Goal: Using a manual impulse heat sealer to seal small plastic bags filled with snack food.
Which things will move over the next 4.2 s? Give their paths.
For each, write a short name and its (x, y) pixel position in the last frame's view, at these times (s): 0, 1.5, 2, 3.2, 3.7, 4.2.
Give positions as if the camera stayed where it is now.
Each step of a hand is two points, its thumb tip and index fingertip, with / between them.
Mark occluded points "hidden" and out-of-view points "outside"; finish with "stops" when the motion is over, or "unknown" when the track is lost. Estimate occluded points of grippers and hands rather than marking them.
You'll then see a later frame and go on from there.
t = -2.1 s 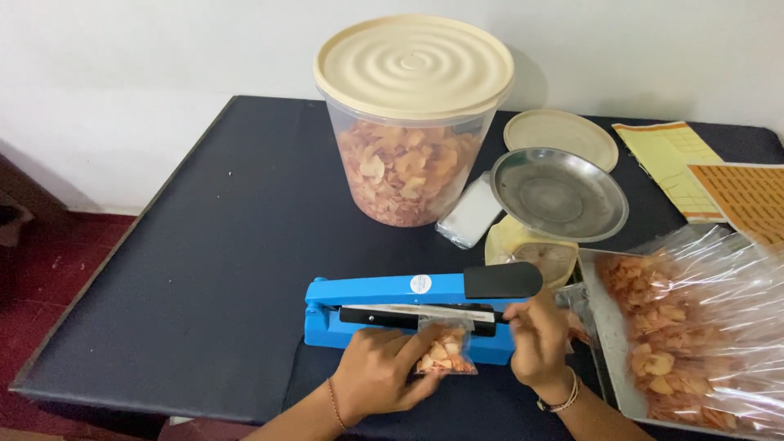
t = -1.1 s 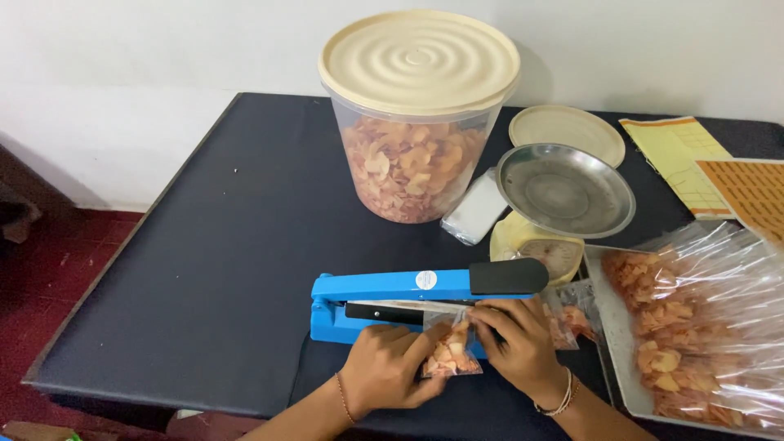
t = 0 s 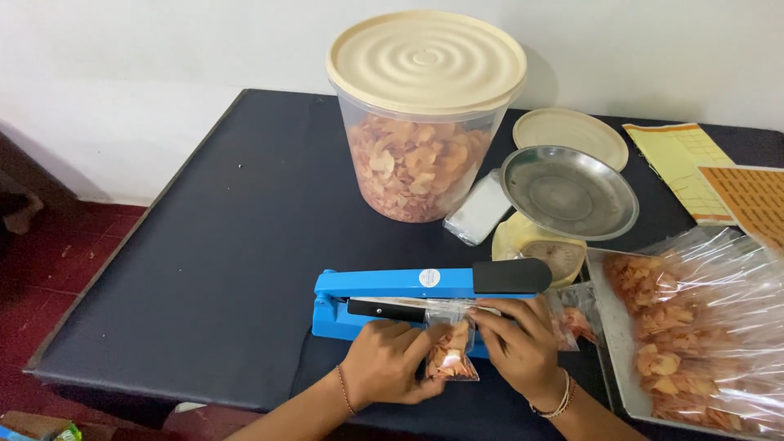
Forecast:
small clear bag of chips: (451, 348) (462, 358) (463, 353) (465, 367) stops
left hand: (450, 371)/(443, 331) (443, 331)/(444, 342) (459, 357)/(459, 342) (466, 362)/(464, 362) stops
right hand: (479, 316)/(472, 311) (502, 357)/(487, 348) (484, 356)/(477, 347) (475, 361)/(472, 361) stops

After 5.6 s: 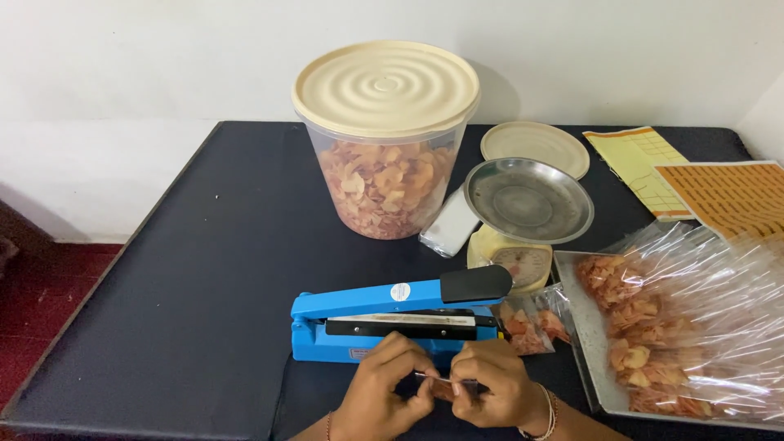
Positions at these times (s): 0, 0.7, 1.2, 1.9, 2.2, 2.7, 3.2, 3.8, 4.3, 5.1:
small clear bag of chips: (441, 386) (441, 383) (446, 383) (507, 352) (542, 310) (528, 291) stops
small clear bag of chips: hidden hidden hidden hidden hidden (612, 267) (612, 267) (620, 264) (623, 248) (423, 380)
left hand: (436, 375)/(437, 377) (436, 375)/(440, 371) (437, 376)/(442, 372) (441, 373)/(445, 368) (439, 376)/(445, 384) (439, 391)/(443, 393) (459, 419)/(420, 410) (441, 397)/(450, 387) (445, 405)/(452, 392) (427, 362)/(413, 362)
right hand: (449, 380)/(457, 384) (445, 378)/(448, 375) (452, 373)/(454, 375) (510, 349)/(522, 362) (570, 299)/(568, 303) (544, 291)/(549, 268) (635, 266)/(646, 267) (658, 241)/(660, 248) (670, 244)/(676, 206) (448, 351)/(468, 313)

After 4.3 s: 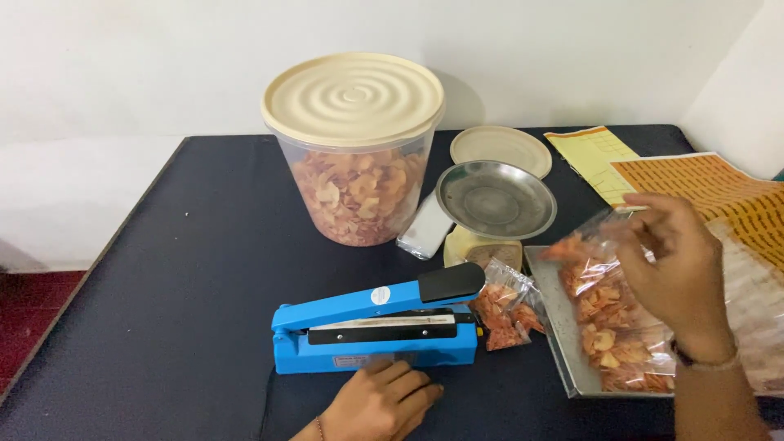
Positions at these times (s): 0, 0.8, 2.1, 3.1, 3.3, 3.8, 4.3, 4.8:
small clear bag of chips: (586, 241) (411, 381) (416, 374) (411, 356) (408, 353) (407, 351) (410, 364) (416, 369)
left hand: (433, 404)/(440, 391) (413, 364)/(400, 365) (421, 368)/(420, 353) (403, 349)/(417, 360) (407, 353)/(414, 361) (392, 350)/(375, 359) (358, 341)/(373, 344) (415, 362)/(411, 358)
right hand: (626, 235)/(628, 199) (433, 350)/(449, 313) (427, 360)/(428, 352) (423, 367)/(427, 327) (420, 364)/(423, 339) (430, 347)/(433, 339) (436, 346)/(434, 341) (428, 343)/(434, 318)

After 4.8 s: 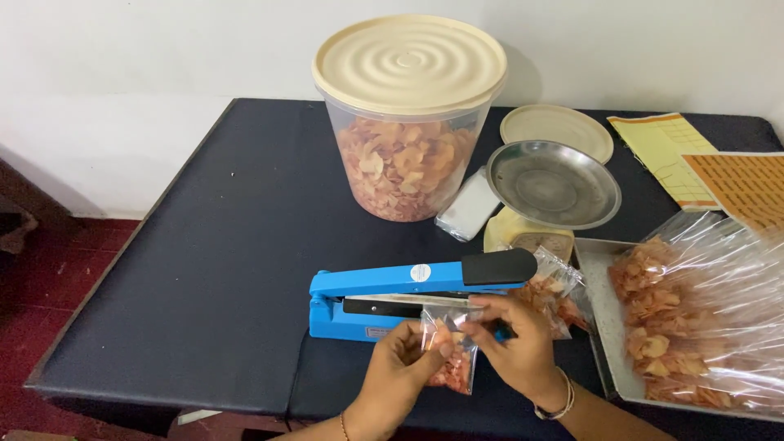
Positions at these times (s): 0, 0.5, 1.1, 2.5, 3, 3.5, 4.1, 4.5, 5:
small clear bag of chips: (448, 352) (439, 346) (439, 341) stops
left hand: (448, 344)/(444, 339) (436, 326)/(441, 331) (437, 330)/(441, 319) (446, 347)/(441, 310) stops
right hand: (463, 327)/(472, 302) (455, 345)/(455, 329) (456, 333)/(454, 320) (439, 359)/(441, 317) (483, 380)/(477, 329) (514, 320)/(525, 273) (507, 308)/(506, 272) stops

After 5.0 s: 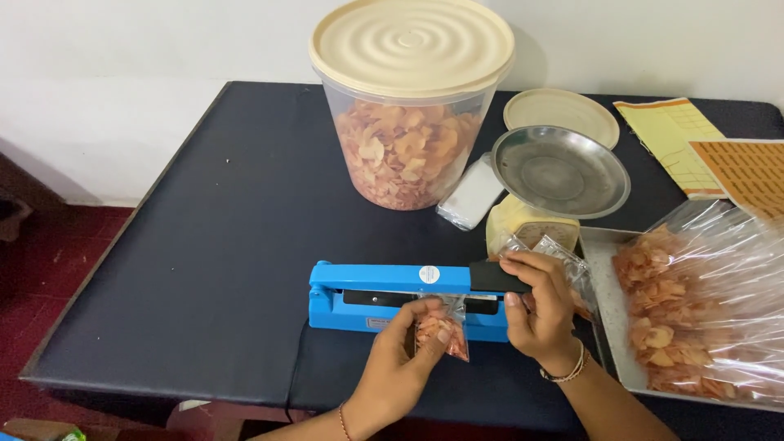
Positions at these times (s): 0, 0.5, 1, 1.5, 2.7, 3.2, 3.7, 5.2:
left hand: (445, 331)/(443, 304) (446, 331)/(444, 304) (447, 333)/(444, 305) (444, 334)/(441, 313) (447, 340)/(416, 324) (448, 342)/(416, 326) (447, 343)/(416, 325) (451, 337)/(449, 323)
right hand: (509, 292)/(505, 264) (515, 294)/(504, 264) (517, 297)/(504, 267) (521, 296)/(503, 270) (522, 288)/(502, 279) (524, 290)/(503, 280) (524, 290)/(505, 281) (535, 299)/(505, 274)

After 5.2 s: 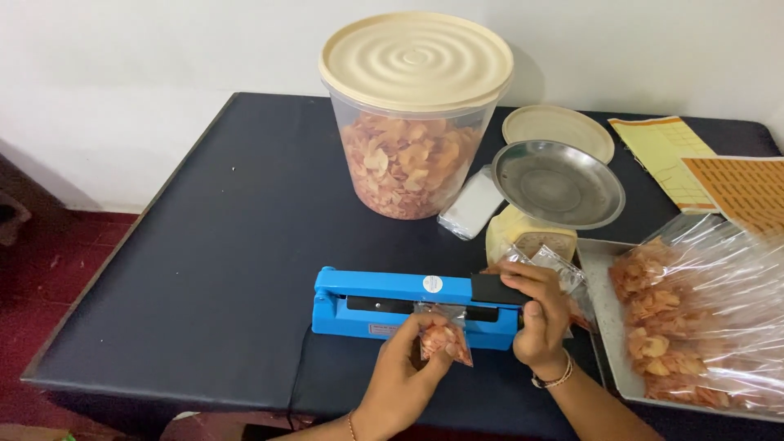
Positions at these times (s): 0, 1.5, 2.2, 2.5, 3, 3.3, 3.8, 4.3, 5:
left hand: (452, 341)/(450, 328) (436, 326)/(429, 307) (440, 335)/(424, 306) (439, 331)/(426, 302) (440, 333)/(429, 303) (439, 332)/(431, 302) (444, 334)/(432, 302) (448, 336)/(433, 304) (455, 346)/(429, 300)
right hand: (534, 305)/(505, 281) (475, 337)/(460, 310) (457, 328)/(456, 313) (455, 323)/(456, 313) (455, 322)/(458, 314) (457, 324)/(460, 313) (453, 324)/(465, 320) (453, 326)/(465, 322) (466, 314)/(472, 313)

